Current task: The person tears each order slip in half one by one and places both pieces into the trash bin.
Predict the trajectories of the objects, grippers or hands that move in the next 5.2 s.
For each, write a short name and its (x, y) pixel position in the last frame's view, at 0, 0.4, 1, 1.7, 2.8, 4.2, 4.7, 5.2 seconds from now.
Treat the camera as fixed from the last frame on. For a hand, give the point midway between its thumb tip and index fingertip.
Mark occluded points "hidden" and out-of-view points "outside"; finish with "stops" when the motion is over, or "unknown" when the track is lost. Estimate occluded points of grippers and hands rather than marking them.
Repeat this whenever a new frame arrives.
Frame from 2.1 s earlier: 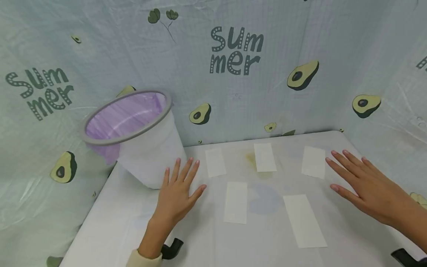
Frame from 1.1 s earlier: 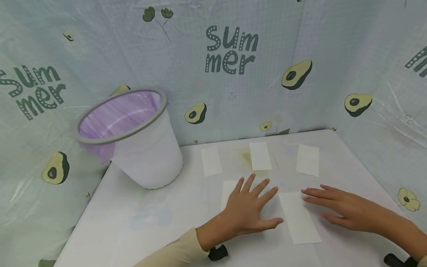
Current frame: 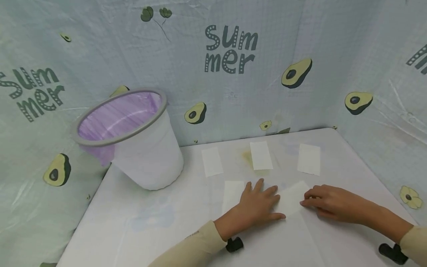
white paper order slip: (290, 200) (288, 199) (289, 200) (288, 198) (263, 180) (230, 160) (219, 157) (210, 155)
left hand: (279, 207) (278, 212) (277, 210) (275, 205) (253, 170) (222, 151) (212, 148) (202, 147)
right hand: (303, 206) (299, 206) (297, 204) (291, 206) (270, 172) (227, 153) (216, 149) (205, 147)

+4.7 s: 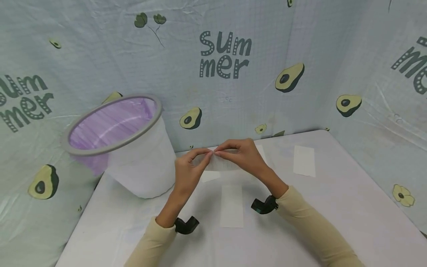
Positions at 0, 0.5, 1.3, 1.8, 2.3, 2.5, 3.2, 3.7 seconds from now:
white paper order slip: (217, 162) (208, 160) (186, 142) (177, 118) (171, 111) (166, 110) (151, 100) (111, 97)
left hand: (210, 153) (199, 151) (178, 130) (169, 104) (163, 96) (157, 97) (137, 86) (108, 79)
right hand: (213, 154) (203, 152) (184, 129) (173, 105) (167, 96) (162, 95) (146, 83) (156, 66)

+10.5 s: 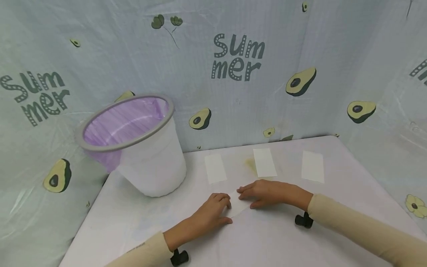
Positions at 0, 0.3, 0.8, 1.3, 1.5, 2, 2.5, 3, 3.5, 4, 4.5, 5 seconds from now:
white paper order slip: (236, 203) (237, 202) (234, 197) (232, 175) (232, 172) (233, 167) (229, 165) (225, 160) (214, 154) (202, 145) (193, 141) (184, 136)
left hand: (229, 216) (227, 212) (225, 192) (224, 168) (224, 165) (226, 160) (222, 155) (216, 149) (204, 140) (193, 131) (185, 130) (176, 124)
right hand: (242, 204) (242, 204) (234, 191) (234, 169) (233, 166) (230, 158) (227, 156) (222, 150) (210, 140) (199, 132) (193, 129) (186, 125)

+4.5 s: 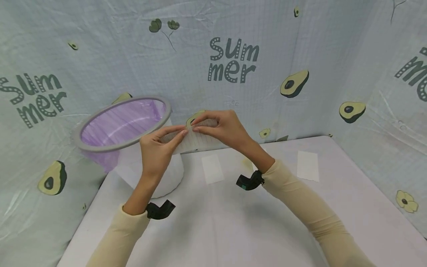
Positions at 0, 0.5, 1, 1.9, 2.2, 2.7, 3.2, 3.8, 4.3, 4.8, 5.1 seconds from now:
white paper order slip: (191, 139) (183, 135) (179, 132) (175, 131) (173, 131) (172, 131) (168, 130) (158, 123) (148, 119) stops
left hand: (183, 130) (175, 124) (170, 119) (166, 118) (164, 117) (161, 116) (159, 114) (149, 107) (140, 103) (140, 102) (137, 98)
right hand: (191, 129) (184, 125) (179, 122) (175, 122) (173, 120) (171, 120) (168, 120) (158, 113) (149, 108) (149, 109) (153, 107)

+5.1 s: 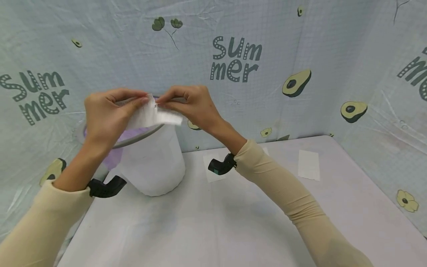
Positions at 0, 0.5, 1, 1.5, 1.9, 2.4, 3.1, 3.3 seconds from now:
white paper order slip: (152, 113) (118, 105) (116, 106) (116, 113) (116, 109) (115, 107) (132, 126) hidden
half of a white paper slip: hidden (176, 112) (173, 106) (165, 99) (162, 91) (157, 97) (154, 115) hidden
left hand: (142, 95) (120, 88) (119, 89) (123, 99) (126, 96) (120, 90) (122, 94) (126, 93)
right hand: (158, 105) (166, 100) (158, 95) (146, 86) (146, 83) (138, 93) (134, 95) (139, 96)

